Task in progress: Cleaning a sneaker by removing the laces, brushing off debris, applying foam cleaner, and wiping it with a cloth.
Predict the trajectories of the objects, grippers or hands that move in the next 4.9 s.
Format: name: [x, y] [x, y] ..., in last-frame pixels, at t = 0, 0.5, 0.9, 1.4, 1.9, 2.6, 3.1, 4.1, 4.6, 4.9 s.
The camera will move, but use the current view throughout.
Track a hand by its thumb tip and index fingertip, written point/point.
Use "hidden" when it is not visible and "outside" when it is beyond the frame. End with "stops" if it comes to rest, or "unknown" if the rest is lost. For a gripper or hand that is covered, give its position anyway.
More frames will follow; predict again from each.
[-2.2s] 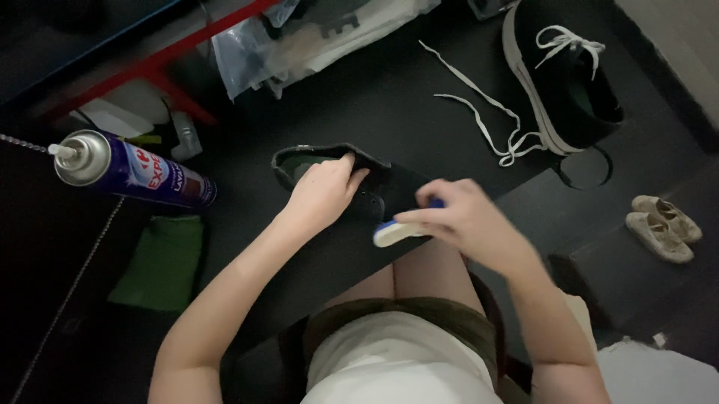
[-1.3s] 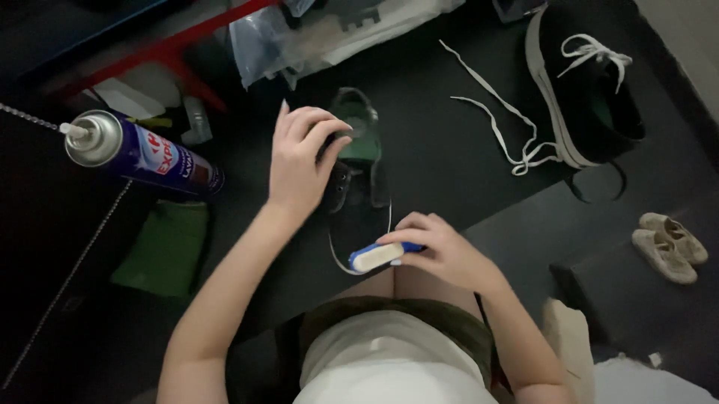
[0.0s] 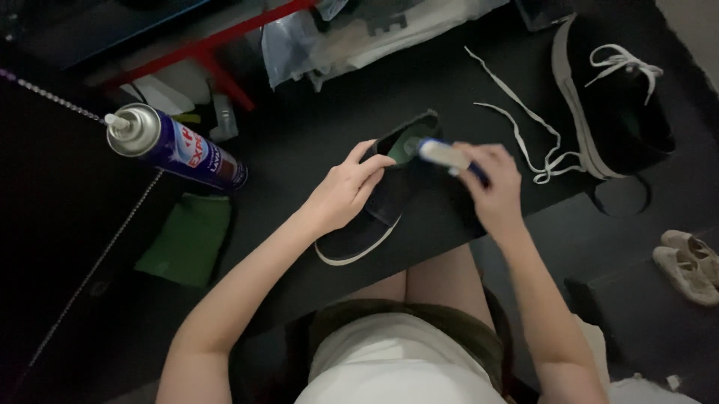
unlaced black sneaker: [380, 189] [383, 189] [381, 188] [381, 181] [377, 190] [373, 192] [378, 187] [371, 173] [369, 166] [390, 187]
blue and white brush: [452, 158] [481, 154] [416, 195] [352, 255] [373, 165] [483, 151] [459, 179] [396, 210] [397, 206] [463, 189]
left hand: [381, 170]/[394, 166] [386, 174]/[376, 123] [367, 259]/[324, 200] [366, 255]/[330, 205] [370, 256]/[329, 207] [345, 255]/[317, 192] [360, 239]/[333, 169] [364, 237]/[316, 170] [370, 248]/[327, 192] [375, 242]/[370, 213]
right hand: [455, 168]/[457, 150] [482, 164]/[483, 154] [418, 208]/[422, 186] [364, 273]/[356, 251] [394, 187]/[386, 162] [488, 163]/[490, 145] [466, 188]/[466, 172] [398, 226]/[400, 211] [404, 219]/[404, 200] [468, 200]/[469, 176]

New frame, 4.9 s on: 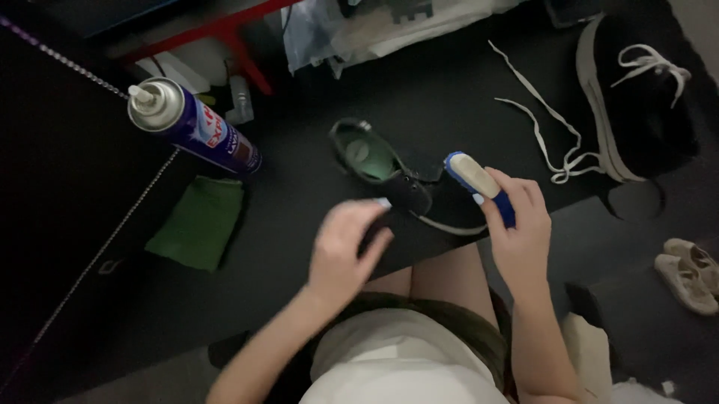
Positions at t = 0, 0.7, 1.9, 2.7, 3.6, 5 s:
unlaced black sneaker: [407, 180] [422, 168] [408, 140] [412, 143] [413, 139] [398, 176]
blue and white brush: [481, 185] [476, 180] [349, 219] [512, 123] [519, 113] [460, 226]
left hand: [388, 235]/[385, 205] [378, 164]/[361, 166] [366, 138]/[356, 147] [371, 140]/[360, 148] [370, 138]/[361, 147] [393, 226]/[365, 143]
right hand: [485, 196]/[487, 172] [469, 197]/[483, 181] [364, 232]/[354, 214] [502, 141]/[514, 134] [513, 132]/[525, 115] [453, 238]/[456, 214]

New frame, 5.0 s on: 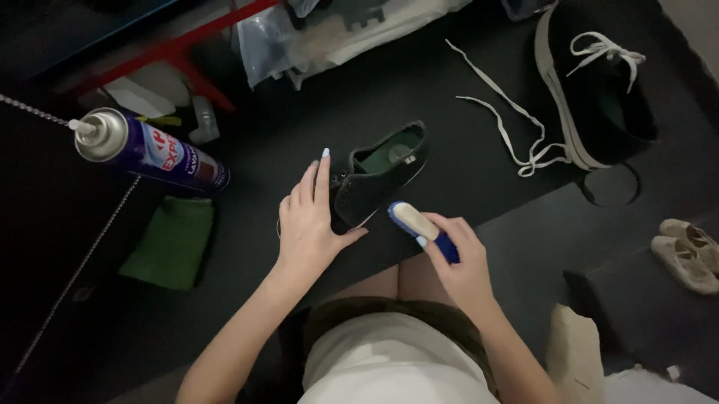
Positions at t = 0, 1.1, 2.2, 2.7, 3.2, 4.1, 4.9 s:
unlaced black sneaker: [359, 183] [344, 166] [335, 194] stops
blue and white brush: [422, 229] [395, 178] [462, 157] stops
purple foam cleaner spray can: [155, 153] [155, 153] [161, 149] [331, 209] [389, 231] [505, 184] [368, 275]
green cloth: [171, 244] [171, 244] [171, 244] [171, 244] [173, 236] [191, 231] [227, 260]
left hand: [364, 233]/[325, 153] [329, 165]/[313, 145] [210, 163]/[134, 152] [337, 246]/[301, 209] [171, 268]/[169, 247] [124, 258]/[135, 232] [194, 280]/[197, 258]
right hand: [423, 241]/[424, 217] [398, 192]/[401, 176] [405, 203]/[403, 191] [300, 241]/[393, 179] [395, 203]/[427, 155] [573, 166]/[533, 140] [358, 270]/[343, 195]

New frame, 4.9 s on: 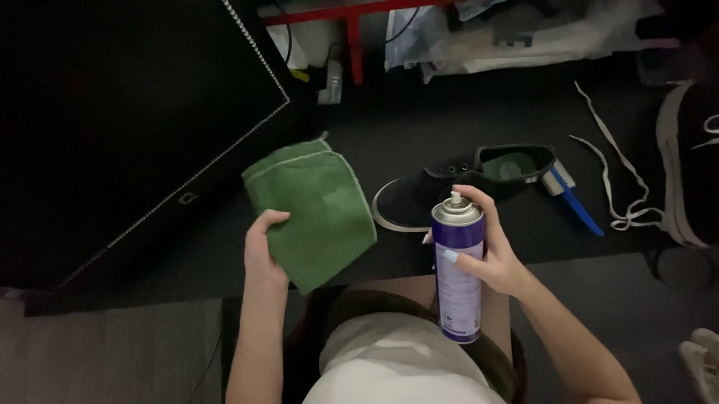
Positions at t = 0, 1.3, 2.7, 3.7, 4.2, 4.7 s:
purple foam cleaner spray can: [458, 267] [347, 183] [358, 199] [281, 137] [277, 145] [277, 145]
green cloth: [312, 213] [320, 204] [310, 204] [228, 241] [261, 254] [382, 239]
left hand: [286, 220]/[291, 202] [275, 181]/[308, 179] [257, 176]/[306, 179] [178, 262]/[178, 270] [210, 269]/[231, 239] [338, 241]/[364, 224]
right hand: [444, 261]/[455, 188] [334, 213]/[291, 174] [336, 228]/[290, 195] [256, 152]/[247, 67] [269, 154]/[283, 80] [410, 254]/[402, 203]

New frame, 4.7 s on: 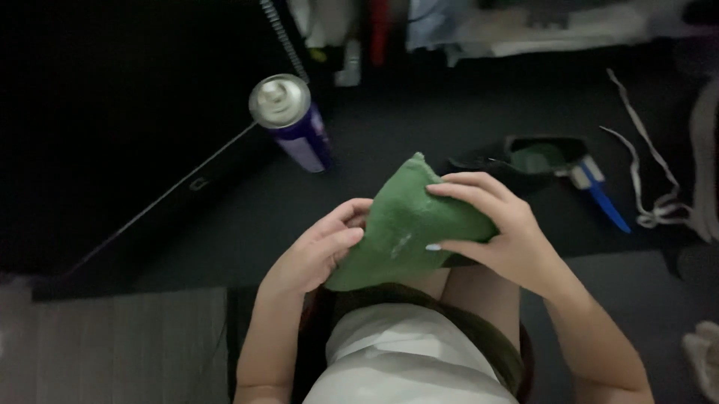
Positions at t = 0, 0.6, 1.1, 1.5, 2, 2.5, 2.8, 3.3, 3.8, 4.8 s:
unlaced black sneaker: [500, 166] [500, 166] [500, 171] [496, 174] [481, 169] [461, 161] [461, 160] [463, 158] [466, 149] [472, 150]
green cloth: [407, 228] [495, 256] [568, 240] [555, 246] [576, 237] [509, 188] [562, 160] [548, 161] [482, 183] [466, 197]
left hand: [360, 229]/[385, 210] [495, 236]/[510, 212] [495, 202]/[499, 135] [501, 191]/[512, 159] [499, 140]/[487, 142] [490, 132]/[484, 136] [484, 131]/[477, 134] [484, 129]/[476, 135] [479, 128]/[473, 130] [487, 131]/[479, 132]
right hand: [436, 244]/[430, 190] [537, 247]/[512, 236] [609, 255]/[603, 234] [588, 258]/[583, 236] [560, 276]/[586, 259] [486, 207]/[495, 179] [543, 174]/[553, 144] [532, 172]/[538, 146] [457, 203]/[459, 175] [459, 211]/[456, 192]

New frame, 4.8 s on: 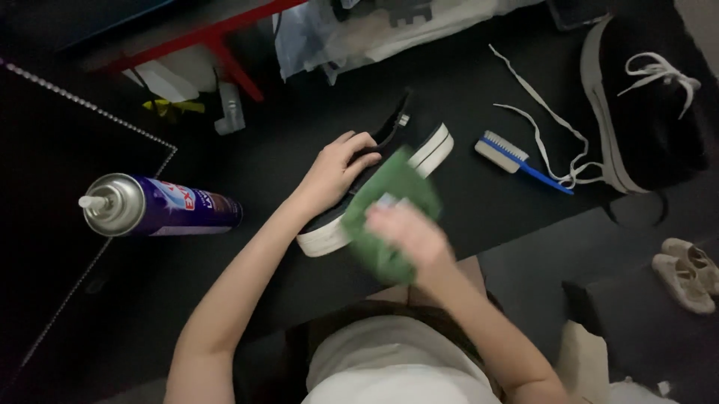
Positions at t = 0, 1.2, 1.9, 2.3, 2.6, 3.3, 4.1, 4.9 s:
green cloth: [391, 215] [345, 254] [351, 249] [357, 245] [355, 253] [366, 236] [421, 177] [342, 283]
left hand: [381, 153]/[377, 154] [375, 151]/[372, 148] [376, 150]/[375, 146] [374, 151]/[372, 148] [375, 150]/[374, 150] [373, 151]/[372, 149] [378, 152]/[375, 150] [368, 146]/[368, 141]
right hand: [387, 232]/[380, 213] [327, 285]/[312, 274] [334, 276]/[320, 267] [343, 272]/[328, 262] [340, 285]/[326, 270] [358, 235]/[346, 228] [412, 179]/[416, 170] [328, 321]/[322, 306]

